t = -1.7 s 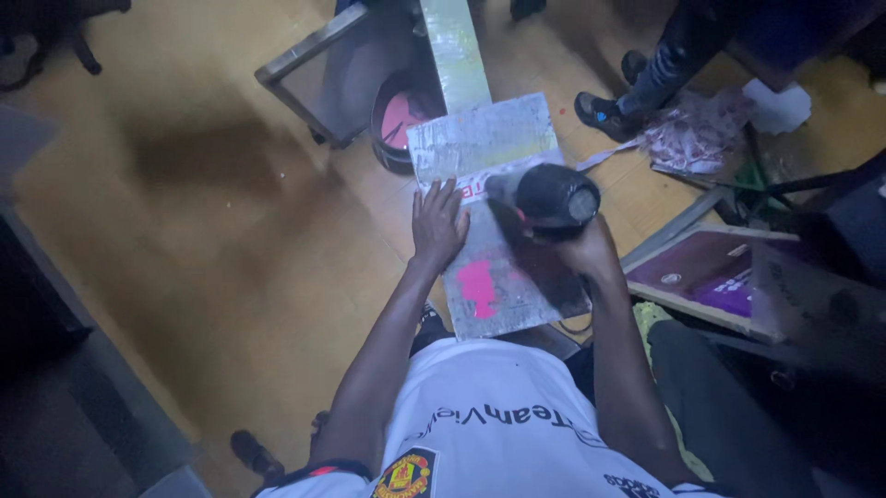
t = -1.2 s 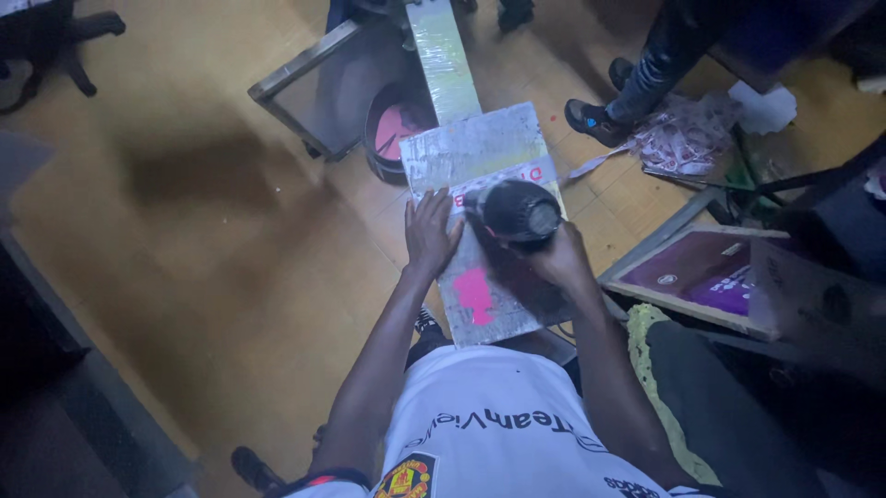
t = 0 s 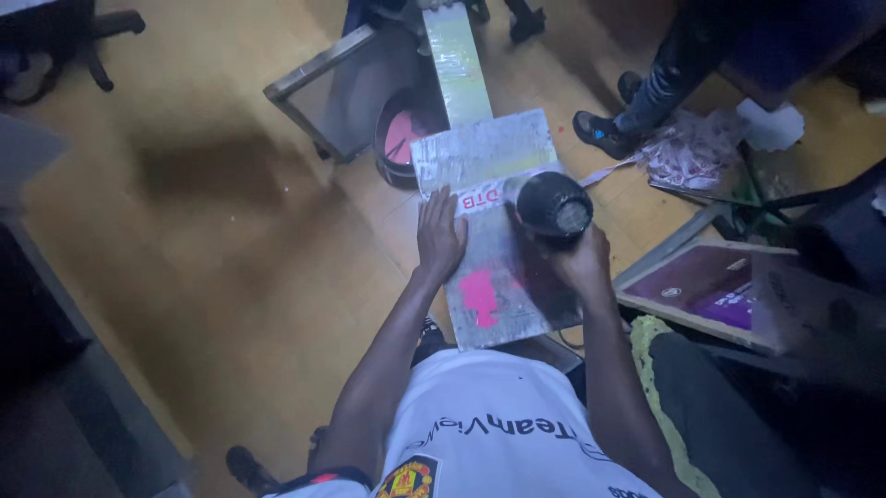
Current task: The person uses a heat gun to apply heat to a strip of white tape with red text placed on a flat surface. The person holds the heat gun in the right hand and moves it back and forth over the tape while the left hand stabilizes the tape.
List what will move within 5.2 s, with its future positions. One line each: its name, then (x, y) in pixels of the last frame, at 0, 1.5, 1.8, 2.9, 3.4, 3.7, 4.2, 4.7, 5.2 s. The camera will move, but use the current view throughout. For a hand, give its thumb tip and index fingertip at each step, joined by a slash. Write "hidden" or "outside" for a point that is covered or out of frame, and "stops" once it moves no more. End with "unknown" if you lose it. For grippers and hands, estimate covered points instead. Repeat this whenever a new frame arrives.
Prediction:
black heat gun: (550, 205) (543, 194) (527, 220) (527, 226) (527, 236) (542, 228) (550, 219) (553, 218) (542, 218)
left hand: (465, 218)/(456, 197) (463, 220)/(460, 197) (467, 216)/(463, 192) (471, 216)/(469, 192) (453, 209)/(431, 186) (448, 209)/(425, 200) (443, 201)/(440, 201) (438, 204)/(438, 207) (406, 222)/(405, 228)
right hand: (537, 241)/(558, 226) (540, 223)/(554, 224) (519, 246)/(536, 237) (528, 259)/(542, 246) (523, 267)/(546, 232) (528, 257)/(551, 239) (537, 252)/(545, 249) (534, 249)/(541, 247) (525, 252)/(534, 246)

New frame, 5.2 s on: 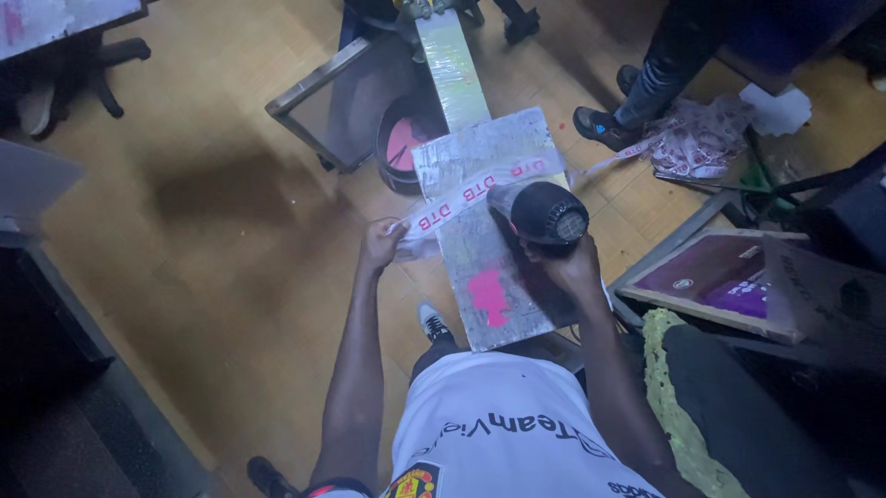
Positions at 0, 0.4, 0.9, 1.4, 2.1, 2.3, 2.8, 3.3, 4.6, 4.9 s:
black heat gun: (544, 214) (525, 198) (512, 197) (515, 194) (492, 170) (501, 184) (514, 192) (518, 194) (542, 203) (533, 209)
white tape strip with red text: (485, 185) (470, 186) (467, 182) (474, 178) (454, 187) (454, 187) (454, 187) (476, 174) (492, 169) (491, 170)
left hand: (409, 226)/(409, 232) (399, 236)/(400, 239) (446, 217)/(443, 198) (460, 222)/(451, 202) (459, 221)/(451, 206) (460, 223)/(451, 206) (458, 222)/(450, 204) (440, 214)/(416, 195) (463, 231)/(462, 235) (443, 255)/(443, 256)
right hand: (528, 249)/(537, 243) (514, 231)/(527, 211) (507, 226)/(523, 213) (524, 223)/(532, 214) (499, 204)/(510, 207) (498, 220)/(509, 218) (510, 223)/(529, 209) (517, 230)/(534, 208) (531, 240)/(557, 217) (525, 244)/(546, 223)

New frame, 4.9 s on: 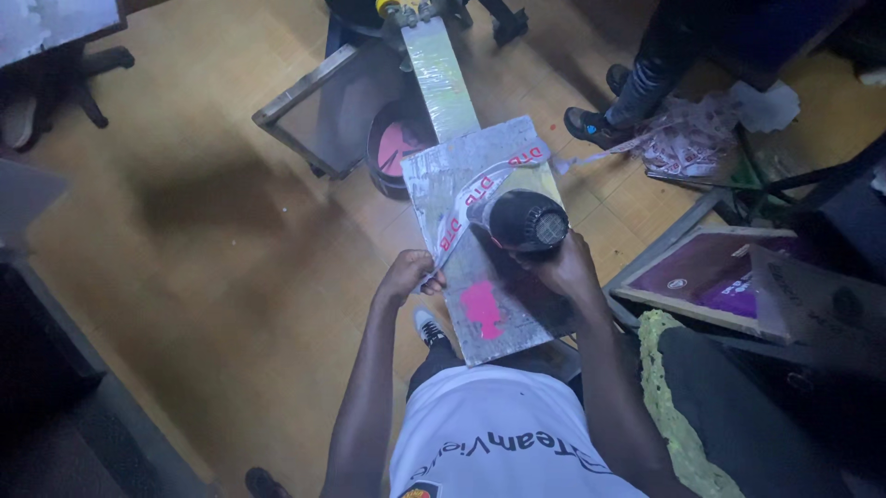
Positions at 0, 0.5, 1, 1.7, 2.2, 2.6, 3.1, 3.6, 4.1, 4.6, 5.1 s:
black heat gun: (525, 223) (531, 206) (535, 203) (528, 210) (518, 191) (524, 199) (526, 202) (528, 211) (544, 200) (519, 220) (515, 227)
left hand: (435, 269)/(435, 270) (410, 280)/(406, 282) (482, 225)/(467, 198) (506, 253)/(511, 240) (512, 212)/(484, 198) (476, 243)/(461, 217) (455, 232)/(440, 221) (458, 219)/(452, 221) (453, 264)/(453, 271) (421, 266)/(414, 260) (441, 238)/(439, 241)
right hand: (517, 259)/(538, 237) (521, 237)/(539, 225) (526, 241)/(546, 221) (522, 251)/(541, 233) (517, 239)/(530, 210) (525, 243)/(540, 220) (516, 245)/(538, 218) (520, 247)/(523, 236) (533, 236)/(545, 224) (503, 261)/(525, 241) (501, 260)/(526, 235)

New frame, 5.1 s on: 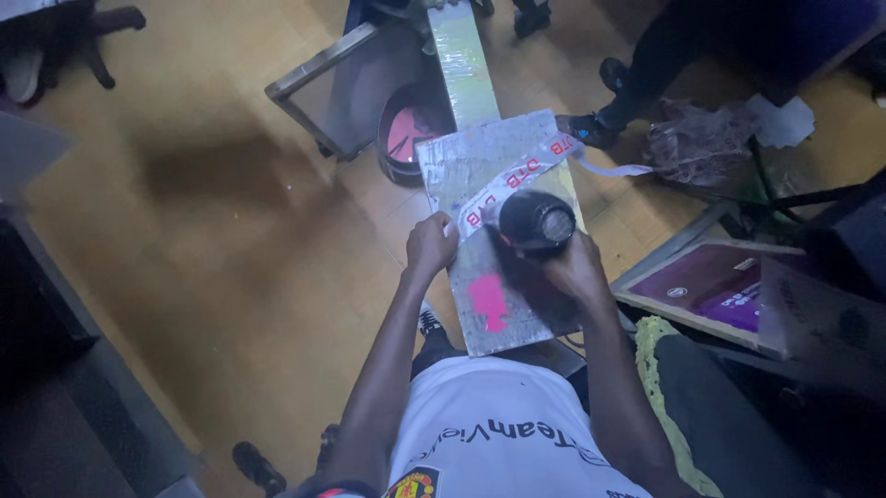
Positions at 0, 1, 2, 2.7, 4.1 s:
black heat gun: (533, 221) (535, 220) (530, 232) (522, 229) (526, 185)
white tape strip with red text: (508, 181) (513, 179) (505, 189) (506, 188) (477, 210)
right hand: (517, 254)/(543, 231) (527, 245)/(541, 233) (533, 259)/(542, 242) (530, 255)/(536, 241) (534, 219)/(544, 209)

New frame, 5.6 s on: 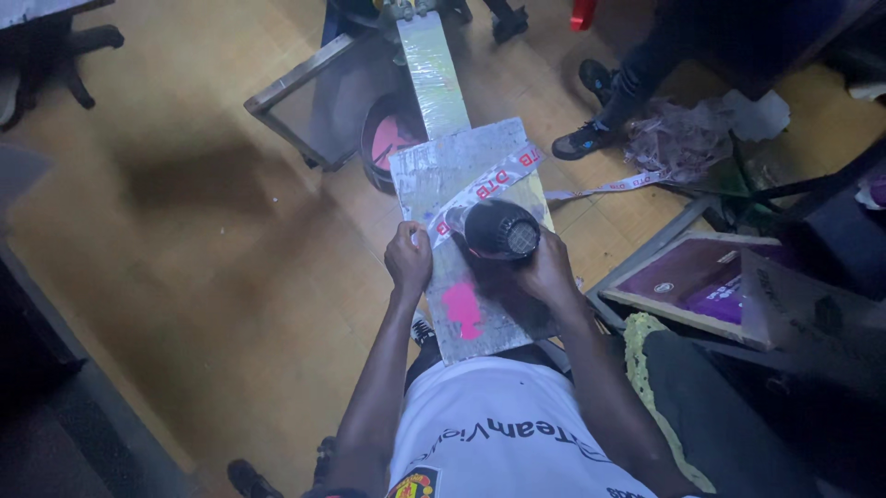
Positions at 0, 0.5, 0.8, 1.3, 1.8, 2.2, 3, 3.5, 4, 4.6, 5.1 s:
black heat gun: (498, 231) (510, 228) (525, 221) (510, 225) (493, 227) (491, 210) (493, 219) (502, 218) (494, 223) stops
white tape strip with red text: (483, 191) (483, 189) (473, 189) (458, 205) (466, 195) (454, 205) (464, 194) stops
left hand: (420, 230)/(418, 232) (422, 232)/(420, 233) (410, 239)/(411, 242) (377, 255)/(377, 257) (448, 242)/(443, 231) (445, 244)/(439, 232) (440, 245)/(437, 234) (438, 245)/(436, 234) (439, 243)/(437, 234) (435, 245)/(435, 238) (435, 246)/(404, 217)
right hand: (509, 257)/(514, 236) (526, 256)/(530, 247) (530, 247)/(541, 236) (514, 255)/(528, 244) (504, 250)/(511, 246) (508, 235)/(509, 228) (515, 247)/(519, 237) (487, 252)/(513, 226) (504, 257)/(507, 235) (489, 255)/(502, 240) (500, 248)/(506, 244)

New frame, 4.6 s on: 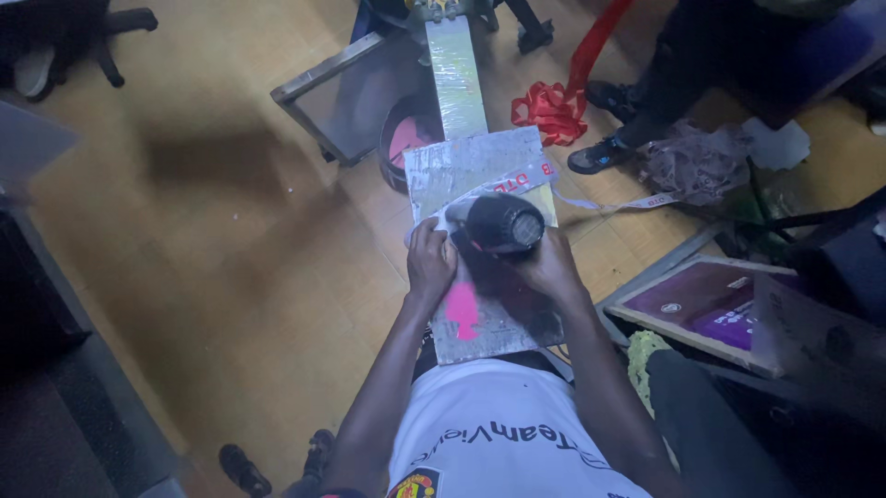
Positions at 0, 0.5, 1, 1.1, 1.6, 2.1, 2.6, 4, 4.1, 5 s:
black heat gun: (501, 224) (502, 222) (501, 224) (501, 225) (513, 223) (525, 213) (530, 213) (516, 221) (512, 220) (524, 199)
left hand: (446, 242)/(446, 235) (446, 243)/(417, 213) (444, 239)/(412, 212) (442, 236)/(412, 211) (434, 227)/(430, 232) (420, 234)/(420, 240) (411, 245)/(407, 239) (445, 212)/(444, 223) stops
right hand: (499, 254)/(513, 241) (510, 248)/(516, 245) (510, 250)/(514, 245) (507, 243)/(510, 239) (519, 250)/(525, 245) (524, 245)/(537, 236) (522, 236)/(542, 231) (496, 254)/(522, 230) (502, 248)/(520, 232) (529, 228)/(539, 227)

